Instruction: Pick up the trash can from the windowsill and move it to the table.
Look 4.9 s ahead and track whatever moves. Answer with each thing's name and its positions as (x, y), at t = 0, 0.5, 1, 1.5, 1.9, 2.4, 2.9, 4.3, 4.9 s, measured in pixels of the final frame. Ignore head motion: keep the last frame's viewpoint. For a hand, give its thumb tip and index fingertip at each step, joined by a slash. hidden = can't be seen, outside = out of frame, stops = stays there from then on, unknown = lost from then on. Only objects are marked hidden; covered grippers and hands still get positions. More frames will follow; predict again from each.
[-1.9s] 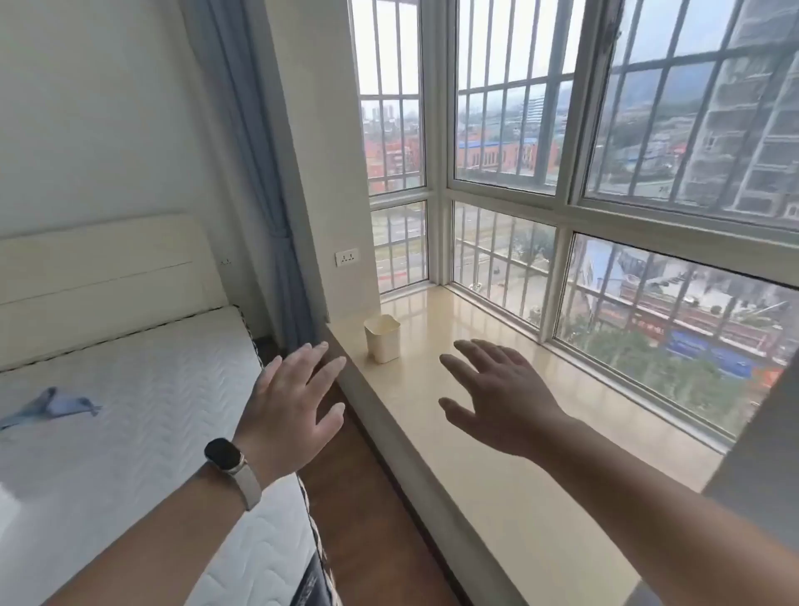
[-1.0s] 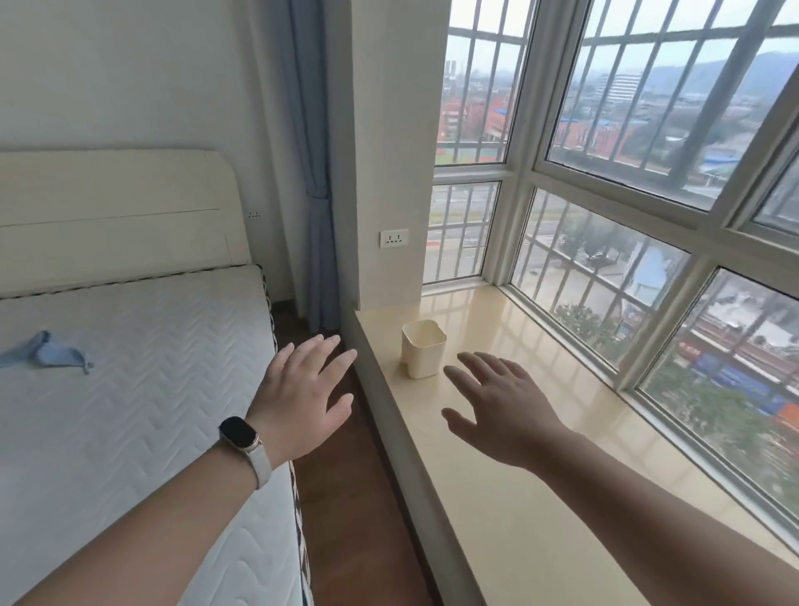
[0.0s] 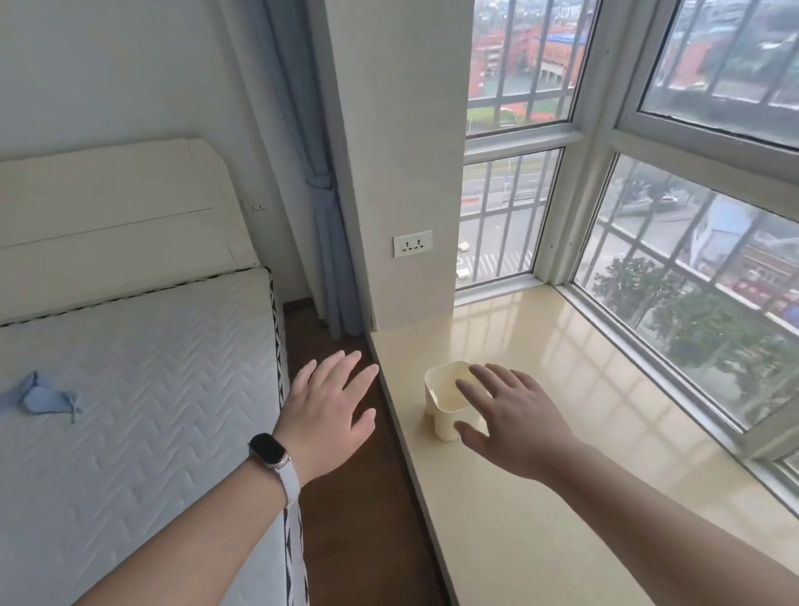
small cream trash can: (449, 400) (449, 400) (449, 400) (449, 400) (449, 400) (453, 403) (469, 382) outside hidden
left hand: (369, 412)/(369, 371) (433, 343)/(439, 319) (434, 303)/(448, 296) (444, 338)/(456, 332) (448, 367)/(455, 367) (447, 377)/(458, 373) (461, 354)/(476, 352) outside unknown
right hand: (462, 427)/(471, 397) (488, 377)/(500, 359) (461, 330)/(483, 322) (472, 373)/(493, 382) (469, 404)/(477, 411) (464, 398)/(476, 407) (476, 382)/(492, 383) unknown

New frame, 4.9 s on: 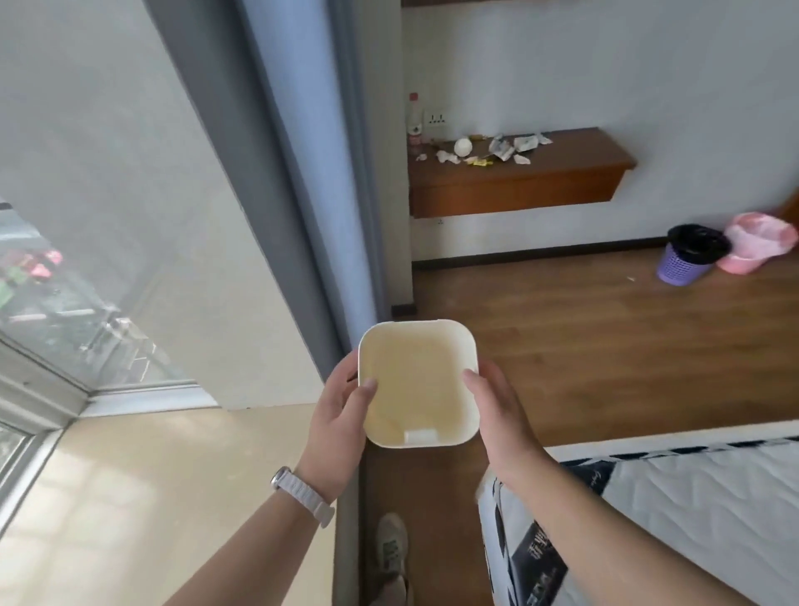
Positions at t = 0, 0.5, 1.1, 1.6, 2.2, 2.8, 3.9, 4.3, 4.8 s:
small cream trash can: (418, 384) (391, 263) (450, 216) (513, 167) (565, 139) (602, 99) (647, 88) (630, 91) (607, 94)
left hand: (376, 380)/(382, 353) (355, 255)/(363, 241) (421, 204)/(426, 195) (492, 149)/(492, 142) (545, 123)/(548, 115) (584, 90)/(590, 82) (634, 75)/(631, 74) (617, 79)/(614, 79) (594, 86)/(590, 86)
right hand: (463, 374)/(447, 361) (419, 253)/(414, 248) (476, 208)/(475, 202) (540, 166)/(535, 160) (591, 136)/(587, 130) (625, 89)/(623, 86) (666, 85)/(661, 81) (650, 83)/(644, 88) (623, 81)/(616, 90)

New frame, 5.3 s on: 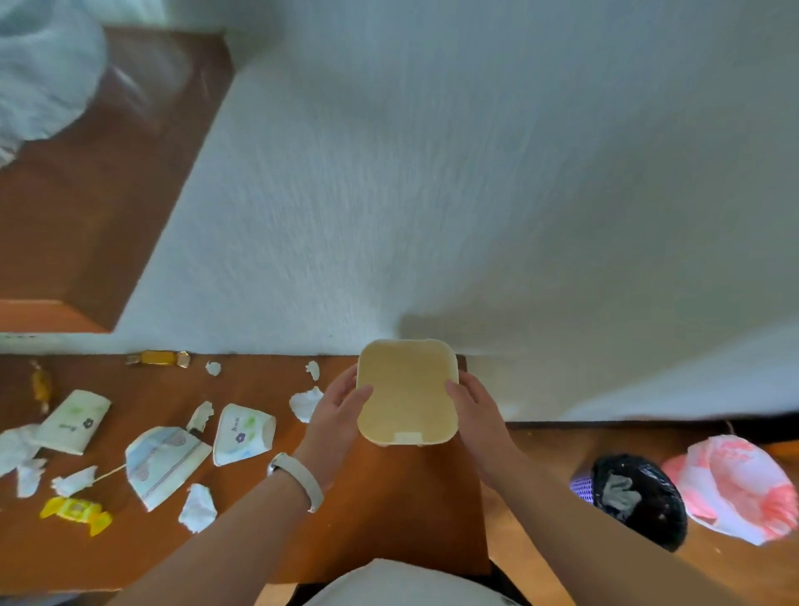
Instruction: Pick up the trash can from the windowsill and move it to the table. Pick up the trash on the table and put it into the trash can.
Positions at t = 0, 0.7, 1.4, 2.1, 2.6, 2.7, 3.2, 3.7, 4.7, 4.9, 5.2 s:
small cream trash can: (408, 391) (410, 374) stops
angular white tissue piece: (197, 509) (197, 509) (197, 509) (197, 509) (212, 522) (214, 523) (262, 454) (392, 369) hidden hidden hidden
rounded white tissue piece: (305, 404) (305, 404) (305, 404) (305, 404) (304, 422) (305, 427) (299, 404) (430, 352) hidden hidden hidden
left hand: (370, 382)/(375, 363) (376, 364)/(380, 348) (306, 455)/(299, 425) (213, 532)/(211, 493) (195, 526)/(207, 502) (197, 524)/(211, 505) (252, 460)/(258, 452) (381, 372)/(391, 368) (250, 420)/(248, 395) (221, 438)/(215, 410) (222, 442)/(213, 421)
right hand: (449, 379)/(441, 370) (448, 360)/(439, 355) (416, 449)/(419, 433) (304, 451)/(298, 422) (315, 429)/(310, 418) (317, 433)/(311, 424) (307, 417)/(303, 409) (438, 373)/(438, 368) (288, 400)/(290, 374) (276, 403)/(278, 377) (294, 392)/(297, 364)

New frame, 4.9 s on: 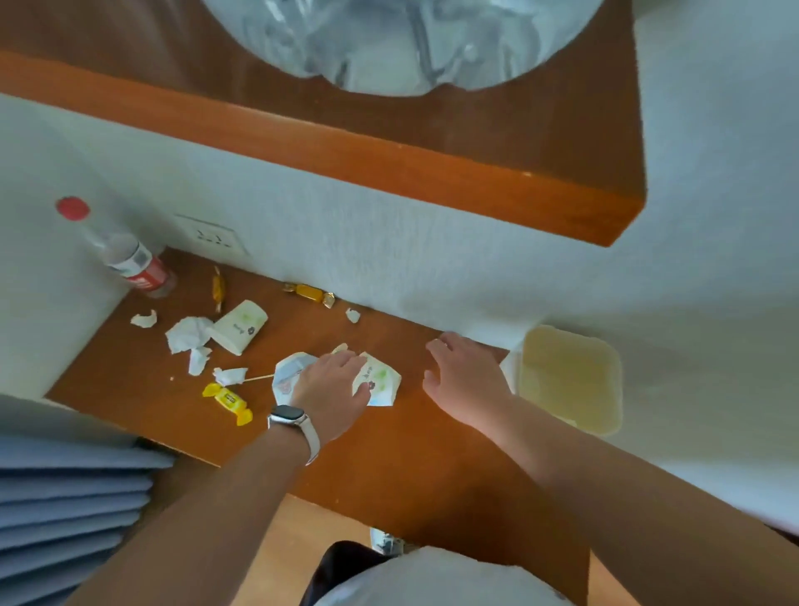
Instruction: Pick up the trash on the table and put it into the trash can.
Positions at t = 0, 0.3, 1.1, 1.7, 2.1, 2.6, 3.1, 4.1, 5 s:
flattened flower-print paper cup: (380, 380) (380, 380) (384, 386) (552, 329) (562, 373) (551, 381) (541, 390) stops
tiny white paper scrap: (441, 348) (438, 354) (431, 372) (595, 367) (608, 407) hidden hidden hidden hidden
bright yellow candy wrapper: (228, 401) (228, 401) (228, 401) (228, 401) (228, 401) (228, 401) (228, 401) (228, 401) (248, 393)
twisted white tissue strip: (340, 349) (340, 349) (340, 349) (340, 349) (340, 349) (340, 349) (340, 349) (335, 355) (357, 392)
left hand: (369, 379)/(364, 353) (363, 383)/(355, 361) (369, 392)/(369, 390) (533, 326)/(537, 328) (569, 362)/(563, 361) (525, 388)/(514, 366) (343, 414)/(336, 370) (219, 419)/(237, 388) (233, 394)/(238, 384)
right hand: (426, 364)/(429, 341) (430, 359)/(435, 334) (434, 372)/(428, 367) (594, 381)/(586, 361) (618, 416)/(605, 404) (595, 406)/(585, 391) (435, 399)/(432, 355) (337, 375)/(334, 343) (355, 387)/(354, 386)

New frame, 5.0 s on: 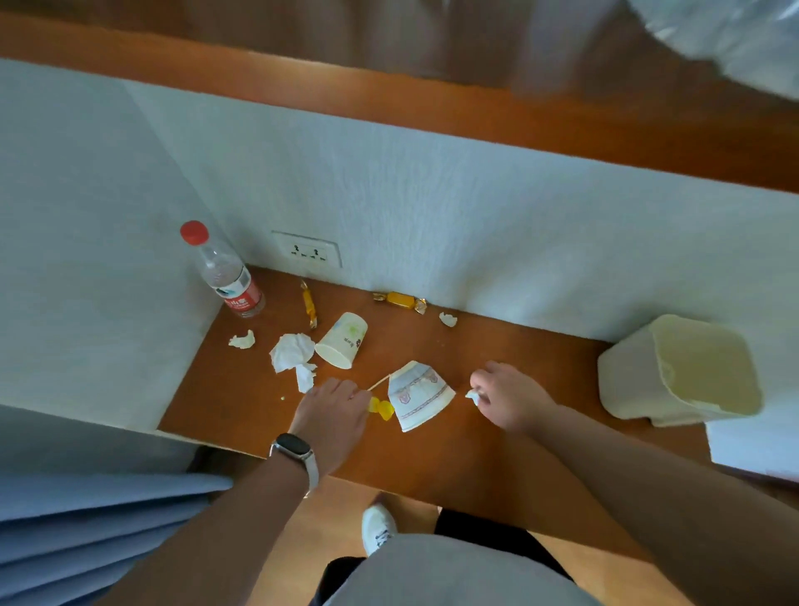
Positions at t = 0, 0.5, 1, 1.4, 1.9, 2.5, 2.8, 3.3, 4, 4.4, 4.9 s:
bright yellow candy wrapper: (378, 407) (527, 368) (705, 355) (708, 350) hidden hidden hidden hidden hidden hidden hidden
twisted white tissue strip: (474, 396) (578, 355) (734, 367) hidden hidden hidden hidden hidden hidden hidden hidden
small crumpled white tissue: (340, 395) (340, 395) (340, 395) (340, 395) (340, 395) (340, 395) (340, 395) (326, 415) (298, 410) (311, 376) (455, 351)
thin wooden stick: (380, 381) (380, 381) (380, 381) (380, 381) (380, 381) (380, 381) (380, 381) (350, 406) (333, 410) (342, 364) (496, 343)
left hand: (367, 410)/(367, 399) (510, 376)/(512, 364) (693, 358)/(684, 345) (703, 347)/(694, 337) (634, 353)/(628, 330) (402, 406)/(395, 372) (336, 425)/(332, 398) (314, 417)/(320, 410) (281, 411)/(289, 410) (297, 380)/(301, 371) (443, 356)/(447, 353)
right hand: (478, 391)/(475, 391) (593, 358)/(586, 347) (764, 372)/(753, 362) (754, 370)/(737, 352) (706, 359)/(690, 349) (487, 391)/(474, 355) (417, 407)/(405, 376) (357, 400)/(348, 388) (351, 397)/(351, 393) (364, 371)/(368, 372) (526, 365)/(529, 368)

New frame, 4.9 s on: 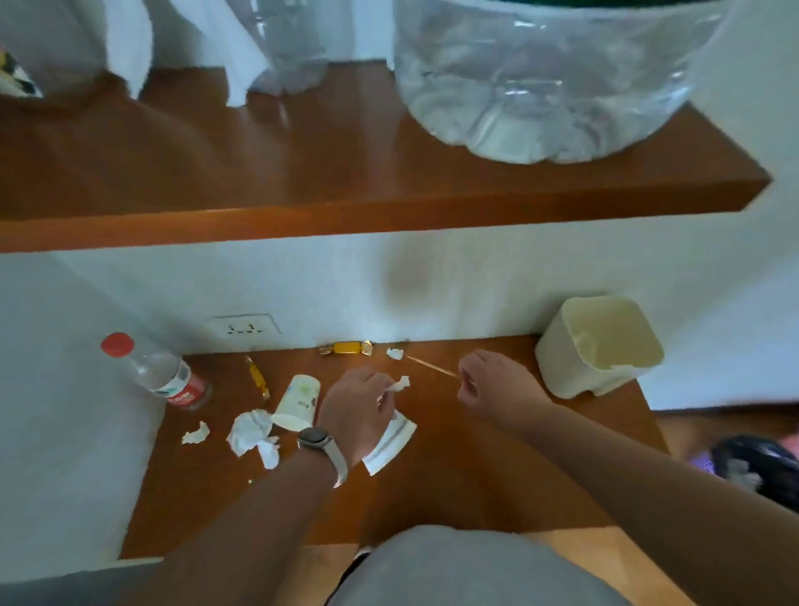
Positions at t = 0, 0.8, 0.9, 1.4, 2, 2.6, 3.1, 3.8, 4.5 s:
small crumpled white tissue: (399, 384) (614, 325) (613, 326) hidden hidden hidden hidden hidden hidden
thin wooden stick: (433, 366) (654, 306) (650, 316) hidden hidden hidden hidden hidden hidden
folded white tissue piece: (268, 452) (268, 452) (268, 452) (268, 452) (268, 453) (268, 454) (283, 465) (398, 381) (597, 325)
small white paper wad: (395, 354) (395, 354) (395, 354) (395, 354) (395, 354) (388, 354) (395, 389) (461, 361) (635, 331)
left hand: (387, 393)/(391, 388) (612, 322)/(610, 322) (613, 327)/(612, 320) (527, 340)/(523, 323) (326, 433)/(319, 409) (270, 470)/(268, 444) (272, 464)/(279, 456) (386, 389)/(389, 388) (595, 320)/(595, 322)
right hand: (461, 380)/(464, 381) (663, 328)/(668, 330) (653, 330)/(657, 331) (582, 330)/(578, 328) (419, 372)/(413, 352) (389, 372)/(382, 351) (389, 387)/(388, 380) (459, 362)/(452, 347) (643, 332)/(636, 314)

